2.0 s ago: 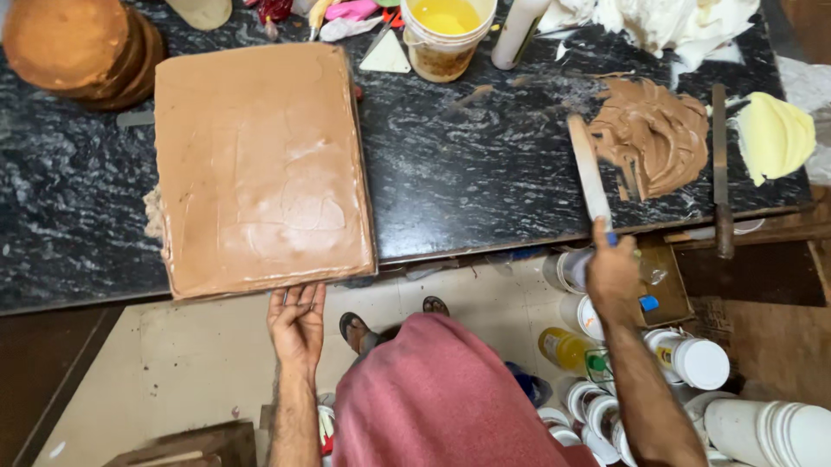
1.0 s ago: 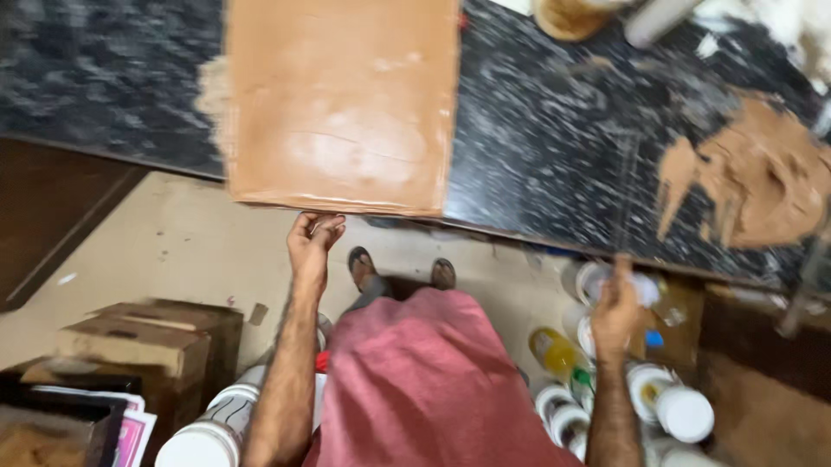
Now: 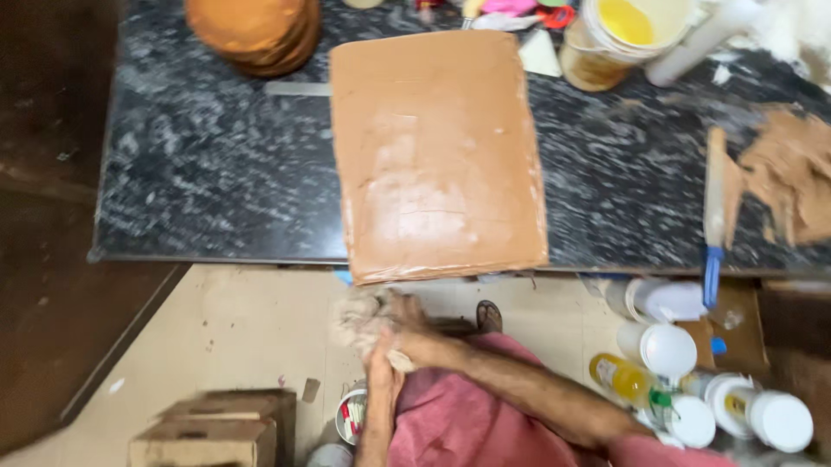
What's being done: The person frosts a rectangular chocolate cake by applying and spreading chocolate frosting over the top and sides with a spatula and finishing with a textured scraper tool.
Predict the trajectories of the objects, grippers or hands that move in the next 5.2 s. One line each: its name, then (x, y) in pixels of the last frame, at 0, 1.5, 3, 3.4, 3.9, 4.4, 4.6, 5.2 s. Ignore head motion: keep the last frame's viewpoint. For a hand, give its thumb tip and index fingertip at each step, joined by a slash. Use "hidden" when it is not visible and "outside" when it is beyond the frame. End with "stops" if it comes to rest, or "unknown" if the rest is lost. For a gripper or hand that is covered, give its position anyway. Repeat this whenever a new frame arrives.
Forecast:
long black-handled palette knife: hidden outside (701, 193) (619, 225) (650, 196) (585, 184) (529, 206) (673, 165)
crumpled beige rag: (367, 324) hidden (274, 214) (320, 235) (410, 255) stops
left hand: (369, 333)/(365, 314) (563, 178)/(564, 172) (230, 208)/(227, 184) (327, 233)/(299, 201) (427, 317)/(415, 261) (438, 305)/(423, 254) (448, 307)/(429, 252) (409, 308)/(389, 261)
right hand: (395, 347)/(371, 313) outside (671, 268)/(684, 233) (618, 299)/(624, 264) (648, 284)/(658, 240) (619, 249)/(617, 222) (578, 275)/(573, 246) (668, 235)/(678, 209)

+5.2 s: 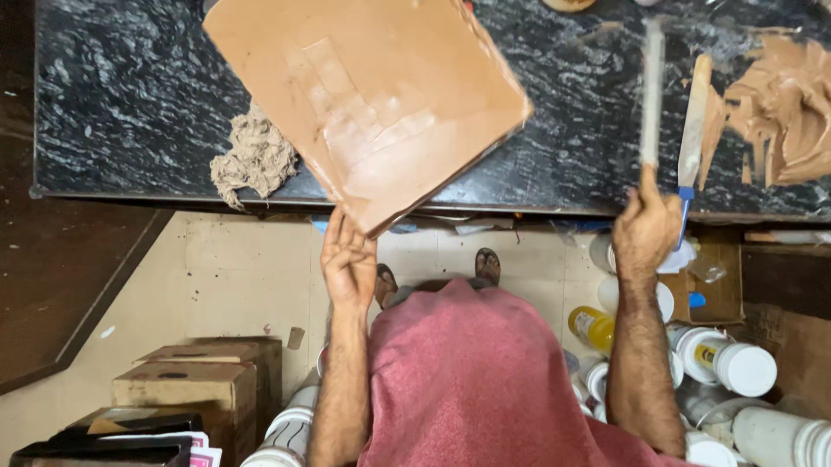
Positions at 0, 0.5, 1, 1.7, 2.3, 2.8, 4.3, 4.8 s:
rectangular chocolate-frosted cake: (366, 78) (367, 78) (369, 95) (359, 97) (373, 88) (371, 82) (389, 105) (393, 92)
long black-handled palette knife: (651, 117) (571, 121) (536, 85) (416, 150) (535, 89) (553, 115) (466, 18) (343, 177)
left hand: (361, 252)/(345, 204) (379, 267)/(354, 210) (388, 279)/(365, 218) (423, 273)/(398, 218) (373, 257)/(366, 207) (409, 243)/(398, 207) (299, 236)/(315, 199) (295, 228)/(319, 190)
right hand: (634, 193)/(649, 165) (581, 199)/(584, 165) (573, 153)/(565, 123) (489, 223)/(471, 188) (578, 162)/(569, 131) (588, 193)/(583, 163) (529, 82)/(516, 58) (441, 218)/(417, 195)

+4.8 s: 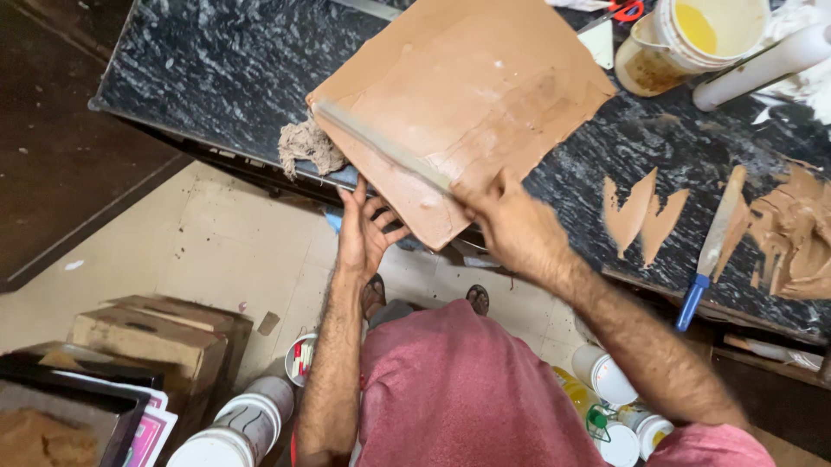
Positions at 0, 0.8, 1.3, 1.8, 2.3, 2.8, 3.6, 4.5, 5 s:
long black-handled palette knife: (403, 156) (514, 115) (576, 66) (414, 157) (603, 74) (481, 141) (555, 120) (610, 158) (475, 202)
left hand: (340, 192)/(364, 171) (332, 187)/(356, 165) (334, 189)/(361, 167) (330, 190)/(365, 167) (320, 187)/(364, 163) (329, 191)/(369, 166) (327, 195)/(363, 171) (327, 205)/(393, 185) (383, 216)/(421, 199)
right hand: (476, 215)/(460, 192) (566, 194)/(556, 164) (611, 131)/(606, 102) (489, 221)/(467, 195) (627, 147)/(628, 118) (539, 207)/(523, 176) (596, 186)/(590, 159) (630, 230)/(635, 201) (536, 271)/(528, 238)

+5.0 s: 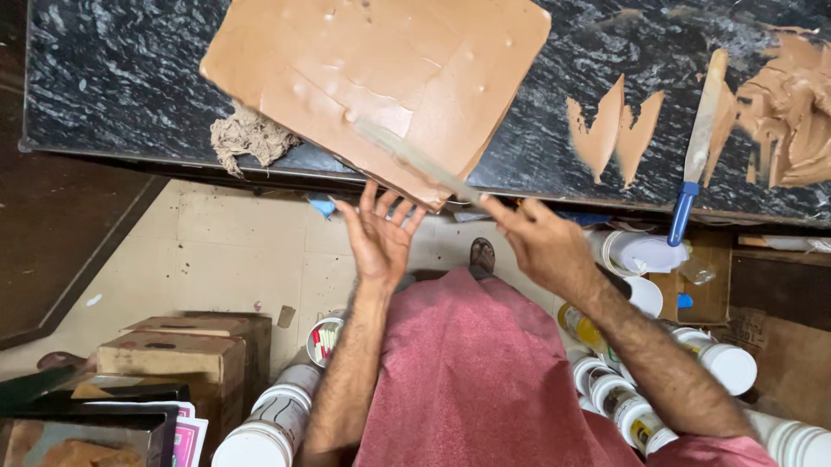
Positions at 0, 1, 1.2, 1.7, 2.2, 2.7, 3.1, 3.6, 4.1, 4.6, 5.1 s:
rectangular chocolate-frosted cake: (377, 62) (380, 61) (376, 57) (394, 50) (379, 65) (389, 61) (394, 65) (371, 69) (402, 63) (398, 56) (419, 62)
long black-handled palette knife: (431, 169) (557, 3) outside (381, 108) (566, 23) (418, 143) (517, 103) (531, 105) (425, 207) (553, 165) (424, 110)
left hand: (334, 204)/(377, 175) (254, 197)/(306, 162) (259, 196)/(306, 160) (281, 192)/(324, 158) (274, 200)/(318, 165) (313, 200)/(335, 170) (351, 219)/(400, 196) (294, 215)/(357, 184) (351, 215)/(402, 185) (264, 187)/(317, 152) (242, 158)/(288, 128)
right hand: (507, 231)/(493, 198) (599, 97)/(602, 56) (575, 74)/(570, 38) (465, 171)/(440, 141) (594, 110)/(593, 77) (494, 201)/(471, 170) (555, 192)/(546, 158) (563, 180)/(561, 150) (489, 252)/(468, 219) (562, 224)/(564, 190) (525, 160)/(493, 133)

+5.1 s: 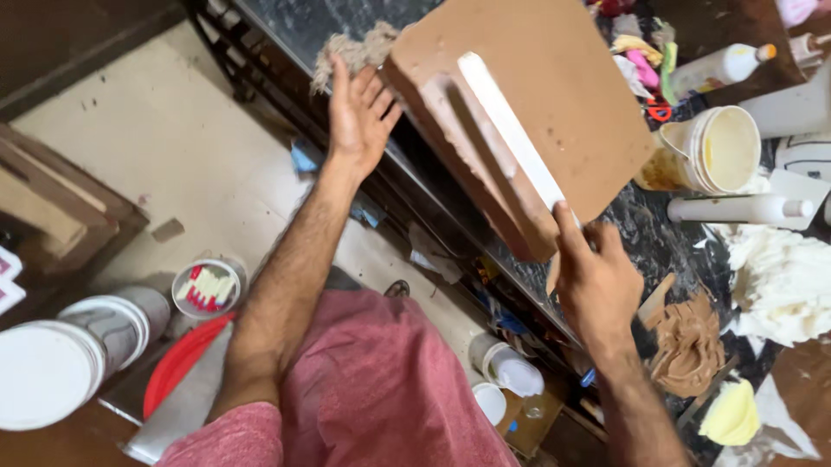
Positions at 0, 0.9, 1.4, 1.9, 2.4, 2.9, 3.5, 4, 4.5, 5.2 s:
rectangular chocolate-frosted cake: (519, 110) (504, 120) (498, 111) (508, 116) (507, 127) (468, 118) (518, 109) (517, 107) (501, 121) (468, 105)
long black-handled palette knife: (522, 149) (519, 264) (530, 232) (603, 173) (476, 187) (517, 264) (559, 275) (489, 147) (511, 218) (586, 245)
left hand: (329, 65)/(368, 73) (335, 102)/(368, 108) (392, 155)/(444, 181) (317, 119)/(376, 130) (314, 89)/(381, 102) (303, 124)/(359, 129) (336, 132)/(395, 151) (311, 66)/(364, 75) (296, 63)/(350, 74) (393, 163)/(446, 193)
right hand: (567, 241)/(564, 205) (589, 322)/(567, 290) (509, 292)/(524, 265) (602, 262)/(619, 231) (557, 243)/(520, 208) (567, 332)/(562, 299) (545, 304)/(547, 293) (554, 215)/(527, 175) (578, 262)/(540, 226) (562, 304)/(577, 285)

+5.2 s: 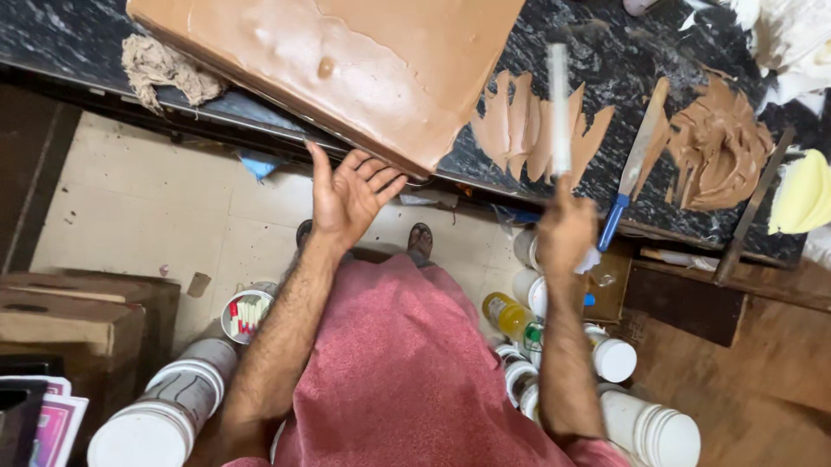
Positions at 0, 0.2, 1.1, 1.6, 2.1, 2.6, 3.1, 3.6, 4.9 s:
rectangular chocolate-frosted cake: (344, 45) (380, 39) (413, 36) (377, 55) (338, 34) stops
blue-handled spatula: (634, 163) (634, 163) (634, 163) (634, 163) (634, 163) (634, 180) (458, 159) (653, 217) (539, 206)
long black-handled palette knife: (560, 130) (476, 149) (397, 110) (502, 203) (628, 192) (589, 203) (617, 228) (611, 249) (546, 168)
left hand: (305, 148)/(378, 151) (267, 149)/(343, 143) (186, 112)/(269, 83) (166, 122)/(238, 88) (533, 309)/(531, 301) (516, 296)/(512, 295) (527, 309)/(523, 308) (514, 305)/(510, 302) (491, 207)/(477, 221)
right hand: (557, 204)/(565, 177) (488, 206)/(493, 174) (499, 139)/(441, 118) (597, 231)/(552, 200) (610, 243)/(621, 208) (602, 233)/(619, 213) (465, 234)/(478, 214) (641, 257)/(634, 255) (537, 265)/(544, 247)

